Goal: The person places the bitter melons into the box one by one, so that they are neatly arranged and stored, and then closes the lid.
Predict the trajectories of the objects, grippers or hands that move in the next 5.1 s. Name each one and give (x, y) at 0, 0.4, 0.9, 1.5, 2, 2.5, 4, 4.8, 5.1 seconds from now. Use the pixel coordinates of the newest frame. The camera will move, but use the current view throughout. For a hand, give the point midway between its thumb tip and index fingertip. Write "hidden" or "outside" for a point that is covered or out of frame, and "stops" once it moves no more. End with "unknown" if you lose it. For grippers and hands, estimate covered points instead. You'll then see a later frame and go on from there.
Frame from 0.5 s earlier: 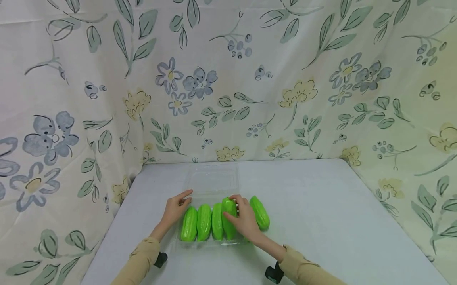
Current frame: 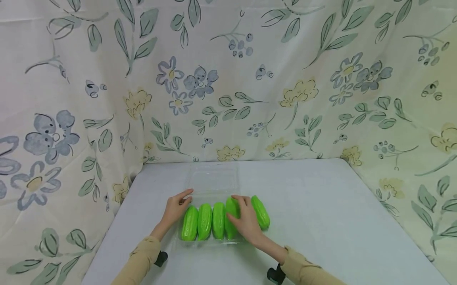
right hand: (228, 206) (227, 212) (227, 213) (228, 217) (239, 221) (253, 213) (258, 200) (254, 205) (254, 205)

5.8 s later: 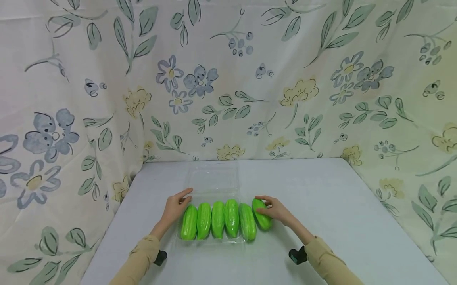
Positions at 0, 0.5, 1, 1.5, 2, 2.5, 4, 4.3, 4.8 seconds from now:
green bitter melon: (262, 215) (262, 214) (262, 215) (262, 213) (263, 210) (263, 206) (248, 207) (244, 207) (238, 208)
right hand: (256, 206) (256, 205) (258, 205) (261, 202) (263, 199) (263, 196) (248, 196) (243, 196) (237, 197)

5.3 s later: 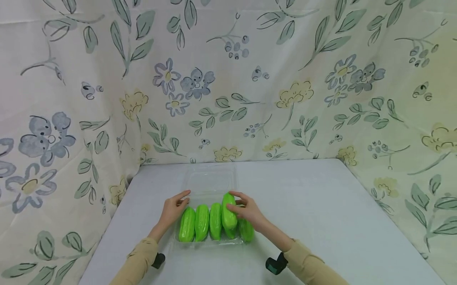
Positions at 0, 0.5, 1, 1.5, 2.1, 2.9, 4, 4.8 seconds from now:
green bitter melon: (229, 211) (222, 214) (216, 217) (210, 218) (203, 220) (195, 220) stops
right hand: (228, 200) (220, 203) (214, 204) (209, 205) (201, 207) (192, 211) (193, 213) (204, 213)

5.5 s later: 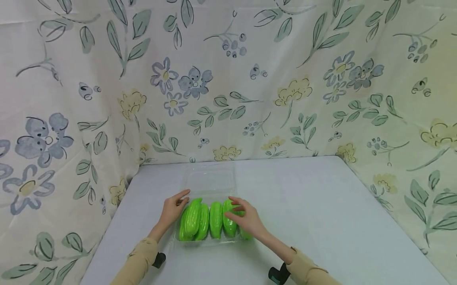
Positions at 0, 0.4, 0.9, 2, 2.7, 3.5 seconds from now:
right hand: (226, 207) (235, 202) (246, 199) (239, 212) stops

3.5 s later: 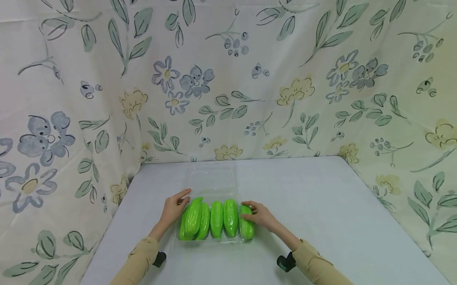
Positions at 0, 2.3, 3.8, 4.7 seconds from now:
green bitter melon: (246, 222) (261, 203) (252, 201) (242, 203)
right hand: (241, 212) (260, 191) (251, 190) (239, 191)

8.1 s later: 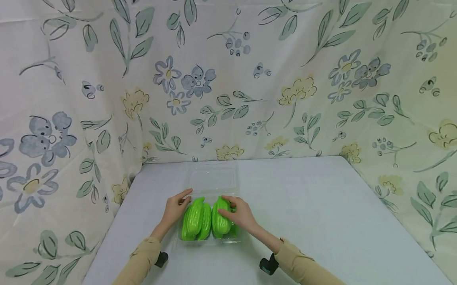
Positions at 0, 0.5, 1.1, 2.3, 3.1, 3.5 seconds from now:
green bitter melon: (223, 216) (225, 217) (236, 216) stops
clear plastic box with hinged lid: (211, 218) (213, 218) (220, 217) (222, 215) (231, 214) (229, 216)
right hand: (219, 205) (221, 205) (238, 193) (251, 185) (261, 194) (257, 201)

